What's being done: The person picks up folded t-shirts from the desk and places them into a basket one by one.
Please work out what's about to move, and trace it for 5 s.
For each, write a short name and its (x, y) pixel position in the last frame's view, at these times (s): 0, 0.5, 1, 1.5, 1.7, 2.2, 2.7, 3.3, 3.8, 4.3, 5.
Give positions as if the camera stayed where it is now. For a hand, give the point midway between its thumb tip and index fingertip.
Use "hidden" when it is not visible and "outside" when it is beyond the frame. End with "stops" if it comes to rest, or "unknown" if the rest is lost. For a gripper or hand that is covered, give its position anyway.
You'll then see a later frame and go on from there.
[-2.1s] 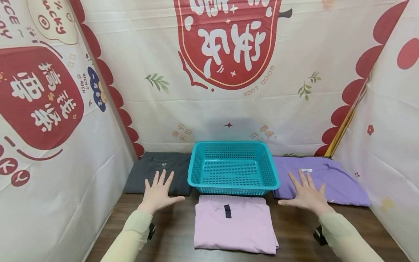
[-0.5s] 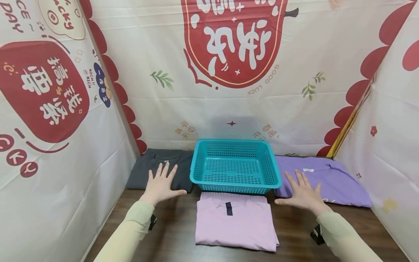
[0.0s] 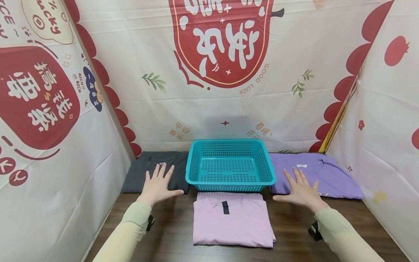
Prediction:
left hand: (185, 179) (186, 177) (187, 179) (193, 193) (198, 198) (205, 203) (206, 200) (206, 199) (210, 209) (209, 209) (204, 206)
right hand: (285, 182) (286, 181) (284, 188) (277, 198) (273, 203) (267, 210) (265, 210) (267, 206) (266, 210) (268, 211) (267, 205)

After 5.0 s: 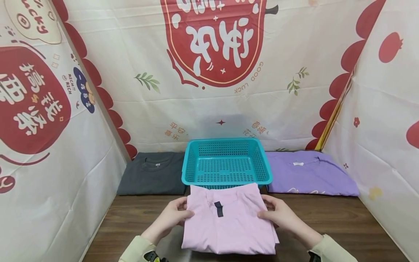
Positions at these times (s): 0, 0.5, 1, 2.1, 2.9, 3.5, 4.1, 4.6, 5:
pink folded t-shirt: (228, 221) (227, 209) (231, 190) (228, 159) (227, 160) (228, 164) (228, 166) stops
left hand: (201, 207) (199, 196) (202, 177) (205, 151) (209, 151) (211, 156) (211, 158) stops
right hand: (264, 205) (263, 192) (267, 174) (260, 148) (256, 149) (256, 155) (254, 158) (252, 160) (252, 161)

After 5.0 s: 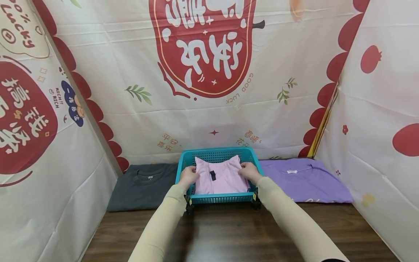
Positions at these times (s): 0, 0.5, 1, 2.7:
left hand: (204, 171) (202, 174) (199, 173) (138, 207)
right hand: (245, 170) (245, 171) (244, 171) (178, 212)

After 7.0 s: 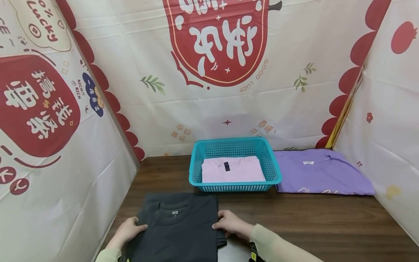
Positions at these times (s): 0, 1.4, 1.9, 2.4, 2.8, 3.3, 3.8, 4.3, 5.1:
dark gray folded t-shirt: (177, 231) (221, 234) (235, 233) (240, 233) (239, 233) (239, 233) (236, 237) (235, 229) (234, 186)
right hand: (219, 225) (266, 226) (281, 228) (286, 227) (280, 224) (283, 221) (280, 224) (281, 218) (276, 165)

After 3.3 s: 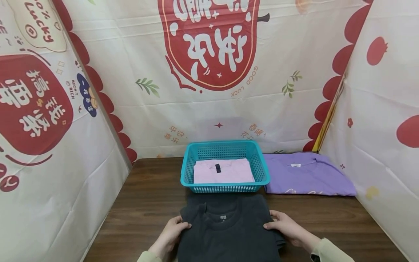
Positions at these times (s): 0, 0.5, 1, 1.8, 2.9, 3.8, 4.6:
dark gray folded t-shirt: (228, 232) (226, 235) (224, 227) (224, 185) (225, 159) (224, 168) (223, 170)
left hand: (197, 226) (195, 226) (192, 217) (192, 173) (202, 150) (204, 159) (202, 159)
right hand: (270, 219) (267, 222) (268, 215) (264, 166) (258, 144) (256, 156) (256, 158)

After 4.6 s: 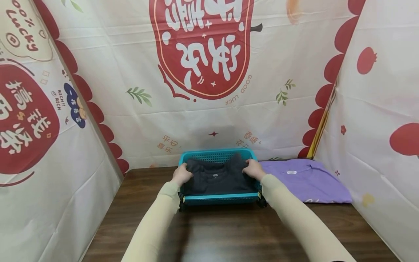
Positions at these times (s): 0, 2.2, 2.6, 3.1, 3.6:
purple folded t-shirt: (306, 181) (306, 181) (302, 182) (305, 188) (308, 203)
left hand: (196, 168) (282, 207) (278, 209) (279, 215) (279, 231)
right hand: (251, 166) (350, 196) (352, 199) (360, 207) (367, 219)

